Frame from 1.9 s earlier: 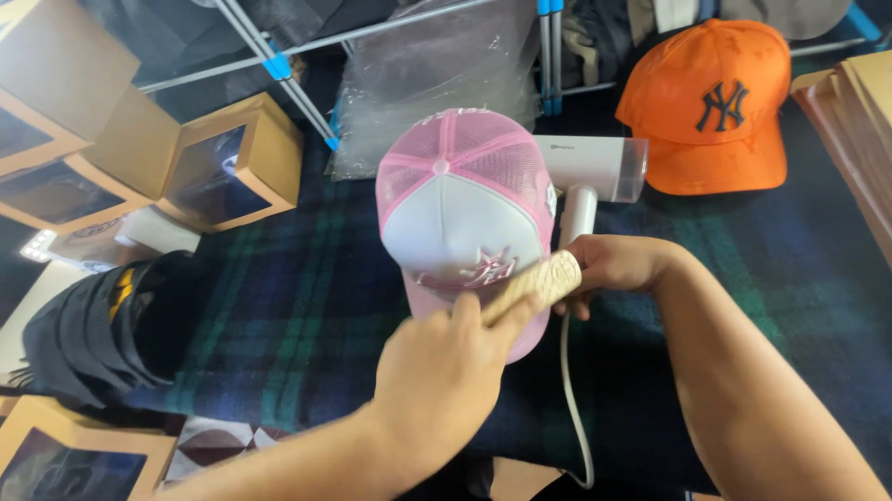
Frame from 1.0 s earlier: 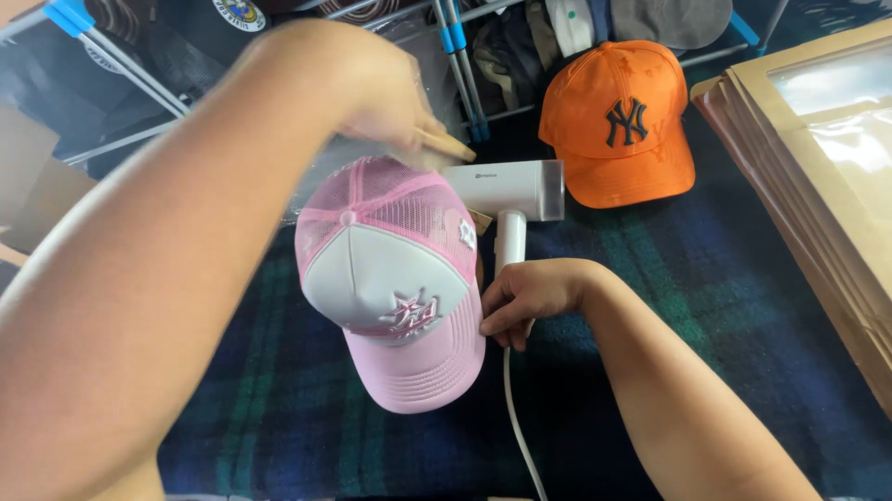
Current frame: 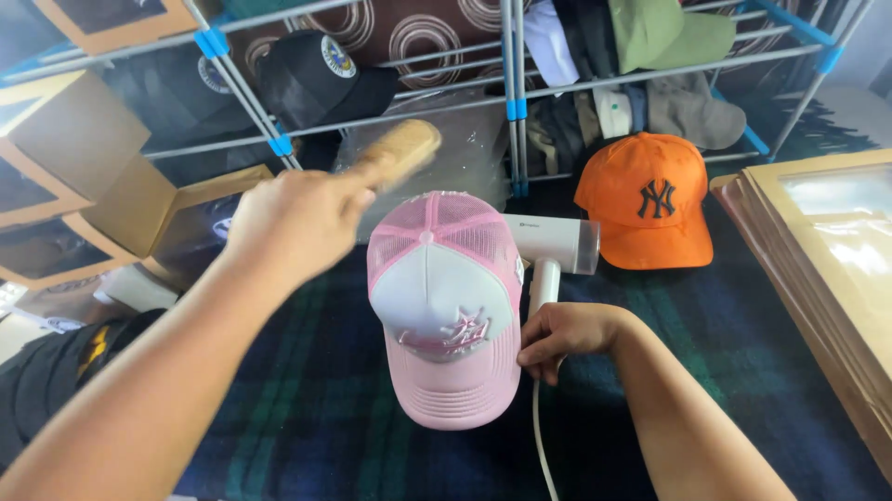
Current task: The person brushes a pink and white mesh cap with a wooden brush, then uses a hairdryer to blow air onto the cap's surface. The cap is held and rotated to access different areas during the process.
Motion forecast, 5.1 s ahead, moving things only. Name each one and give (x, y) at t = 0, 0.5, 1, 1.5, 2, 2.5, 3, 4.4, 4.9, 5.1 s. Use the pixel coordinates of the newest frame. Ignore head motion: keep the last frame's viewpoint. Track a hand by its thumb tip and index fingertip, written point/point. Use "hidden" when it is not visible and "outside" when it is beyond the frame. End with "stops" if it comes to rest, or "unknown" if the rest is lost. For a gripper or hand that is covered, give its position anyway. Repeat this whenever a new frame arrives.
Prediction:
pink and white mesh cap: (446, 303) (444, 303) (445, 296) (445, 300) (448, 304) (451, 297) (459, 281) (454, 294) (449, 286) (448, 289)
wooden brush: (386, 160) (407, 149) (380, 174) (362, 159) (382, 169) (343, 281) (529, 323) (358, 329) (504, 351) (534, 310)
left hand: (351, 195)/(356, 194) (366, 167)/(377, 160) (357, 217)/(377, 195) (343, 182)/(350, 175) (362, 177)/(369, 173) (348, 336)/(338, 293) (513, 378)/(532, 337) (374, 377)/(354, 338) (474, 417)/(498, 362) (529, 377)/(536, 314)
right hand: (522, 361)/(510, 363) (521, 360)/(508, 361) (520, 358)/(506, 359) (518, 360)/(508, 361) (524, 361)/(518, 370) (524, 361)/(525, 370) (528, 365)/(526, 371) (517, 368)/(516, 378) (525, 370)/(524, 377) (540, 372)/(537, 386)

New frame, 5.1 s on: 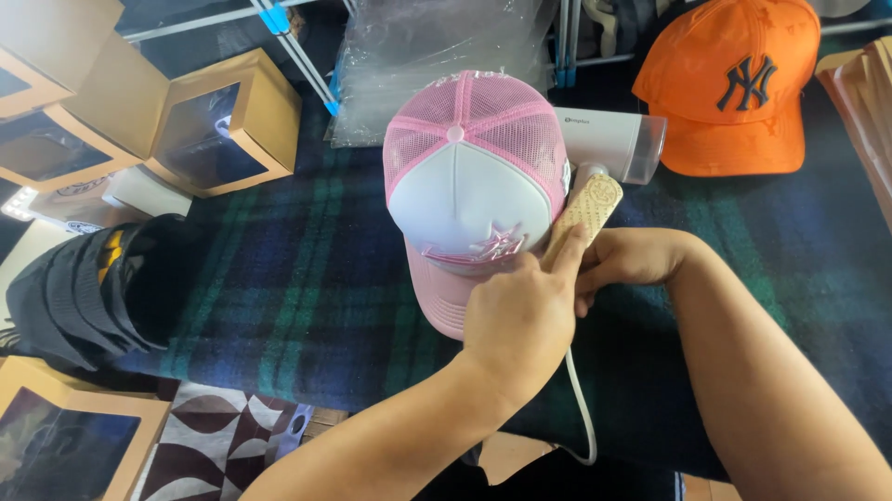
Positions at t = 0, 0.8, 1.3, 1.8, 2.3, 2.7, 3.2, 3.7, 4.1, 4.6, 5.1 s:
wooden brush: (577, 223) (373, 263) (369, 239) stops
white handheld hairdryer (steamer): (604, 147) (604, 147) (596, 127) (681, 51) (665, 101) (654, 106) (648, 126) (653, 126) (659, 126) (654, 132) (651, 141)
left hand: (564, 298)/(578, 227) (359, 300)/(355, 269) (372, 169)/(371, 153) (373, 160)/(416, 161) (373, 142)/(418, 123) (365, 137)/(414, 118) stops
right hand: (574, 291)/(569, 305) (605, 200)/(600, 217) (574, 173)/(600, 173) (678, 160)/(678, 118) (658, 181)/(646, 164) (655, 191)/(647, 178) (656, 201)/(654, 205) (679, 206)/(664, 204) (691, 204)/(672, 205) (678, 215)/(662, 217) (652, 233)/(646, 236)

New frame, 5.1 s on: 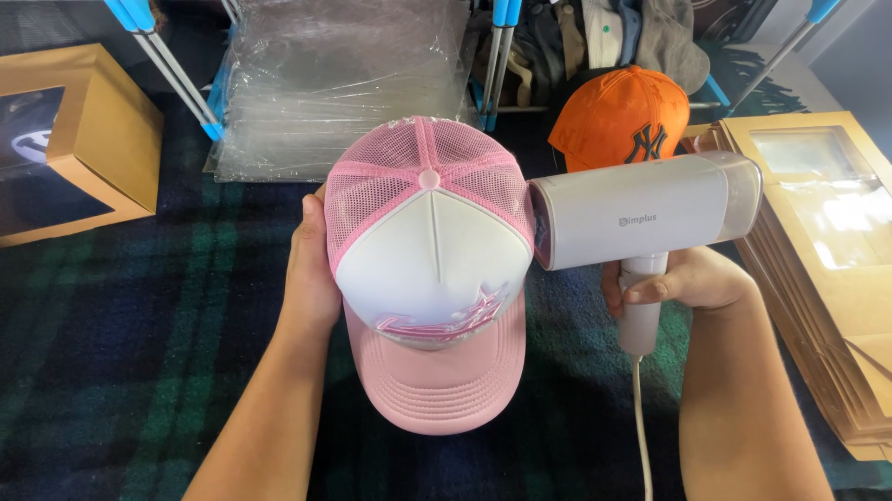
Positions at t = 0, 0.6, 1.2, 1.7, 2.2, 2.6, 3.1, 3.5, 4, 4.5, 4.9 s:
pink and white mesh cap: (431, 269) (429, 271) (427, 272) (425, 277) (417, 279) (411, 284) (422, 276) stops
white handheld hairdryer (steamer): (644, 217) (659, 228) (680, 224) (660, 192) (615, 159) (480, 215) (682, 122) (636, 126) (711, 142) (693, 197) (639, 336)
left hand: (308, 198)/(361, 173) (307, 200)/(361, 176) (298, 197)/(351, 163) (300, 203)/(345, 169) (297, 203)/(338, 170) (300, 207)/(338, 170) (299, 204)/(341, 166) (300, 205)/(341, 167) (303, 202)/(334, 168) (294, 209)/(334, 169) (297, 214)/(332, 174)
right hand: (629, 300)/(611, 298) (633, 322)/(623, 311) (642, 292)/(651, 260) (661, 275)/(649, 172) (724, 167)/(629, 189) (564, 272)/(548, 186) (774, 136)/(748, 143) (679, 219)/(643, 179) (717, 242)/(736, 198) (656, 287)/(673, 308) (581, 372)/(587, 377)

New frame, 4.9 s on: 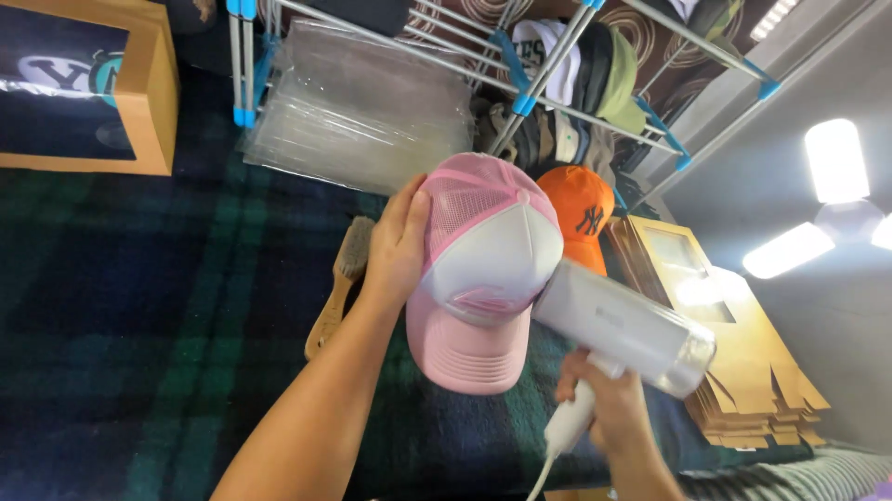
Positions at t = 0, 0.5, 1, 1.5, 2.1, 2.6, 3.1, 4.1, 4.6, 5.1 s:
pink and white mesh cap: (482, 267) (485, 263) (490, 258) (494, 243) (487, 266) (471, 269) (454, 257) (439, 226) (445, 223) (449, 223)
white handheld hairdryer (steamer): (620, 330) (616, 328) (599, 367) (474, 381) (640, 300) (619, 246) (625, 239) (638, 249) (626, 241) (603, 234)
left hand: (419, 195)/(422, 176) (423, 198)/(422, 177) (429, 201)/(424, 177) (434, 194)/(428, 175) (453, 277)/(430, 304) (443, 294)/(434, 309) (405, 268)/(404, 250) (347, 203)/(346, 191) (367, 221)/(368, 189) (376, 197)/(353, 167)
right hand: (576, 358)/(580, 362) (565, 359)/(574, 363) (538, 385)/(543, 380) (491, 476)/(486, 485) (624, 337)/(605, 330) (620, 277)/(599, 285) (624, 272)/(604, 282) (634, 287)/(617, 295) (626, 271)/(605, 277) (600, 253)/(586, 257)

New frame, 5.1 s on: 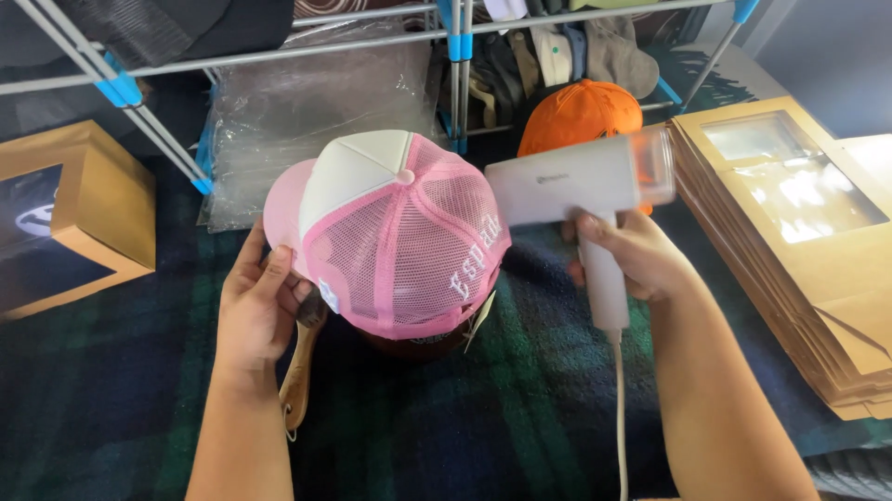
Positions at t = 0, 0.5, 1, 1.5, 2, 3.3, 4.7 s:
pink and white mesh cap: (394, 234) (390, 235) (395, 238) (409, 241) (395, 241) (462, 237) (446, 233)
white handheld hairdryer (steamer): (583, 188) (598, 157) (586, 171) (593, 174) (595, 153) (241, 227) (511, 88)
left hand: (283, 247)/(266, 217) (305, 242)/(284, 212) (291, 250)/(256, 232) (529, 307)/(528, 272) (535, 337)/(517, 293) (541, 336)/(531, 308) (544, 348)/(539, 326)
right hand: (576, 219)/(575, 222) (637, 171)/(593, 199) (630, 181)/(587, 224) (640, 188)/(596, 232) (644, 184)/(607, 218) (283, 248)/(351, 204) (555, 81)/(613, 151)

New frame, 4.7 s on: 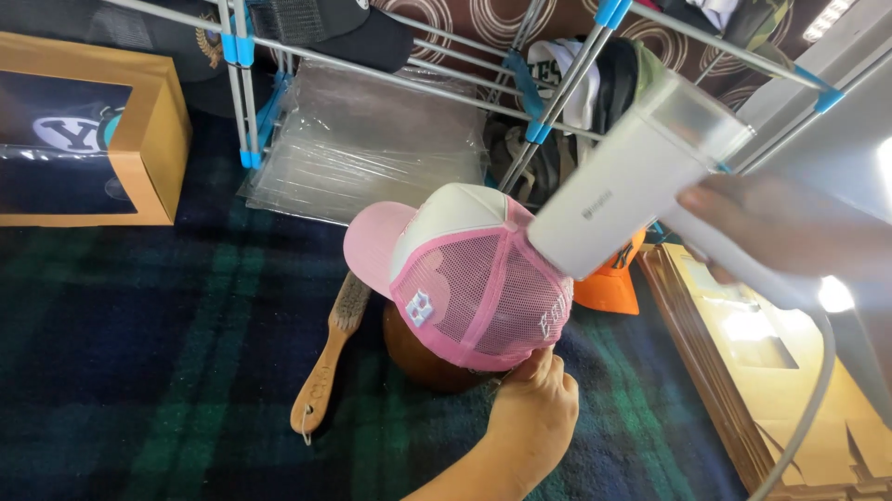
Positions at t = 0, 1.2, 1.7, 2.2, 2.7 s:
white handheld hairdryer (steamer): (634, 181) (534, 106) (518, 104) (552, 118) (584, 193)
right hand: (678, 189)/(700, 251) (565, 100)/(592, 175) (554, 111)/(586, 151) (584, 119)/(605, 167) (615, 196)/(588, 234)

